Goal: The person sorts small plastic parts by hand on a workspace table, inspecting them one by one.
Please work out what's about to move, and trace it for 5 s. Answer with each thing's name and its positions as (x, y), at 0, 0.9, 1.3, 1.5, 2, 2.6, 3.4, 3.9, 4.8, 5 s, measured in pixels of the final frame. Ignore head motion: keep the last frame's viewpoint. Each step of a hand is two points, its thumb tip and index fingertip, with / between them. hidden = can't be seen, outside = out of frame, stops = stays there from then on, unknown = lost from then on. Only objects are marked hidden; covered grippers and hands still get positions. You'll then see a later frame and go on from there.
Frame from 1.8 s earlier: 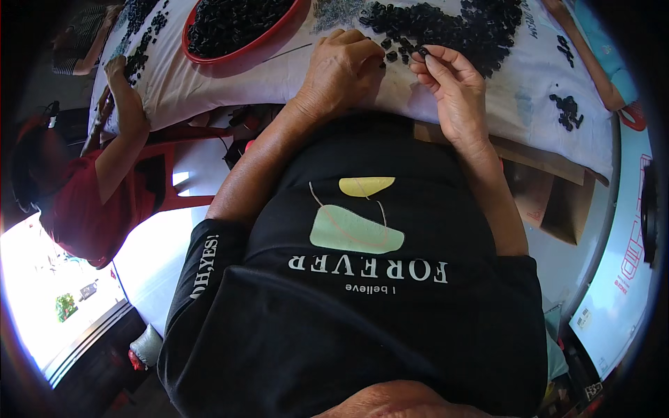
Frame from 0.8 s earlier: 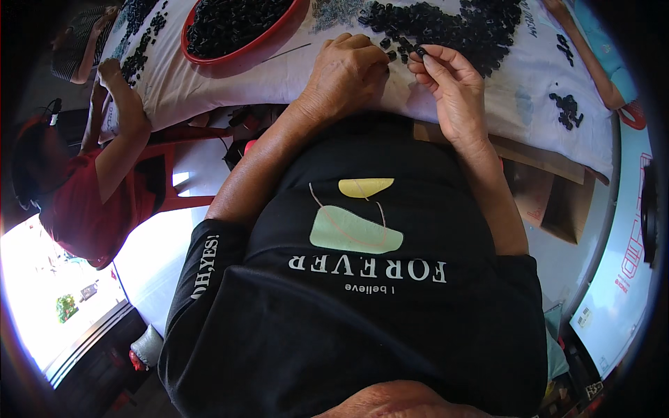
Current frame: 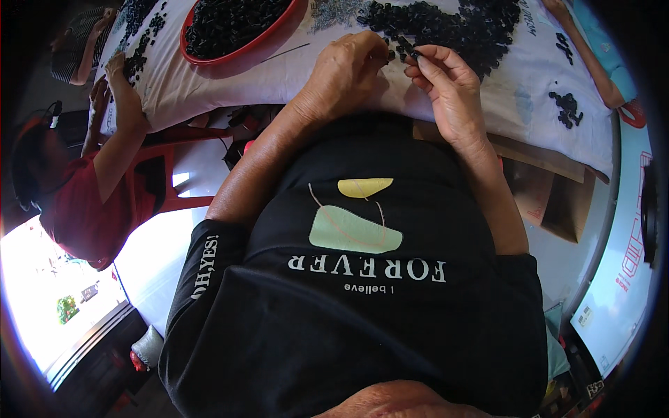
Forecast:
small black plastic clip part: (414, 55) (401, 64) (400, 63) (399, 65) (399, 65) (397, 68) (397, 73) (396, 73) (398, 65) (398, 66)
left hand: (378, 65)/(383, 56) (389, 61)/(391, 51) (390, 61)/(394, 49) (390, 61)/(394, 48) (390, 61)/(391, 52) (389, 65)/(390, 55) (387, 70)/(385, 71) (387, 73)/(385, 70) (393, 74)/(395, 63) (395, 76)/(395, 60)
right hand: (425, 61)/(419, 49) (409, 65)/(404, 58) (409, 65)/(404, 59) (407, 67)/(403, 60) (408, 66)/(404, 61) (404, 70)/(400, 63) (402, 74)/(398, 68) (403, 73)/(399, 68) (408, 68)/(404, 66) (410, 68)/(404, 64)

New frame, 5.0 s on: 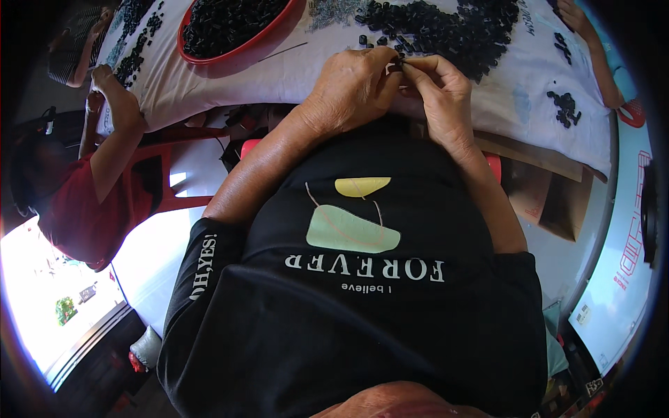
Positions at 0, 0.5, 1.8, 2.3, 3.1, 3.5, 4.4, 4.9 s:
small black plastic clip part: (396, 65) (394, 64) (386, 54) (368, 49) stops
left hand: (394, 75)/(394, 59) (394, 75)/(391, 58) (388, 65)/(382, 52) (372, 59)/(370, 41) (374, 53)/(378, 55) (359, 43)/(364, 47) (362, 38)/(370, 33) (360, 39)/(364, 33)
right hand: (409, 66)/(403, 63) (410, 67)/(401, 64) (414, 66)/(406, 61) (416, 66)/(408, 62) (415, 65)/(407, 61) (415, 66)/(406, 62) (425, 60)/(417, 56) (432, 57)/(426, 51)

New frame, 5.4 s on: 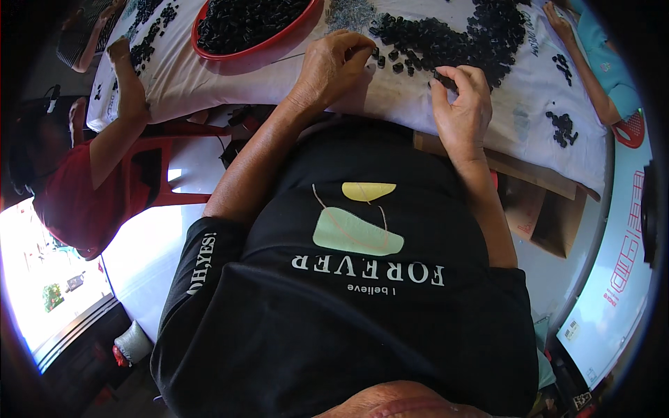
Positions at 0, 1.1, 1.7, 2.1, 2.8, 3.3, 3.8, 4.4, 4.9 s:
small black plastic clip part: (443, 78) (439, 70) (435, 70) (434, 67) (428, 69) (433, 67) (434, 72) stops
left hand: (367, 52)/(369, 45) (364, 58)/(369, 44) (364, 63)/(369, 54) (367, 63)/(374, 54) (358, 53)/(361, 40) (341, 45)/(343, 32) (357, 47)/(361, 35) stops
right hand: (439, 82)/(442, 73) (437, 71)/(436, 69) (438, 70)/(430, 68) (434, 71)/(429, 66) (431, 76)/(426, 63) (435, 73)/(431, 63) (429, 74)/(431, 68) (426, 76)/(428, 69) unknown

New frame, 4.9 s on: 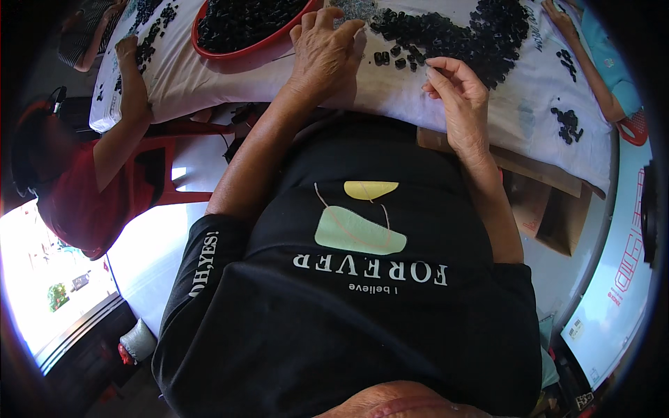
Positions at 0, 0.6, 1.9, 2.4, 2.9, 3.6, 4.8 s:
left hand: (360, 40)/(364, 26) (360, 40)/(362, 27) (363, 45)/(366, 33) (344, 37)/(348, 21) (353, 39)/(354, 29) (361, 37)/(362, 23) (346, 38)/(348, 22)

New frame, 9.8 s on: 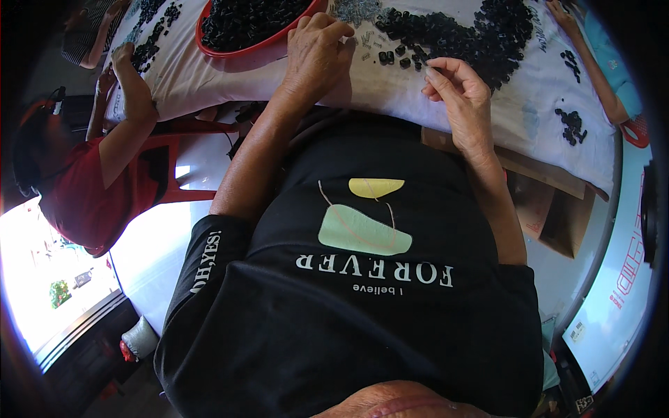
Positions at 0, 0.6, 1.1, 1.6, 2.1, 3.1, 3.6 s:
left hand: (350, 42)/(351, 32) (348, 46)/(351, 38) (348, 41)/(348, 26) (327, 39)/(329, 28) (326, 41)/(333, 31) stops

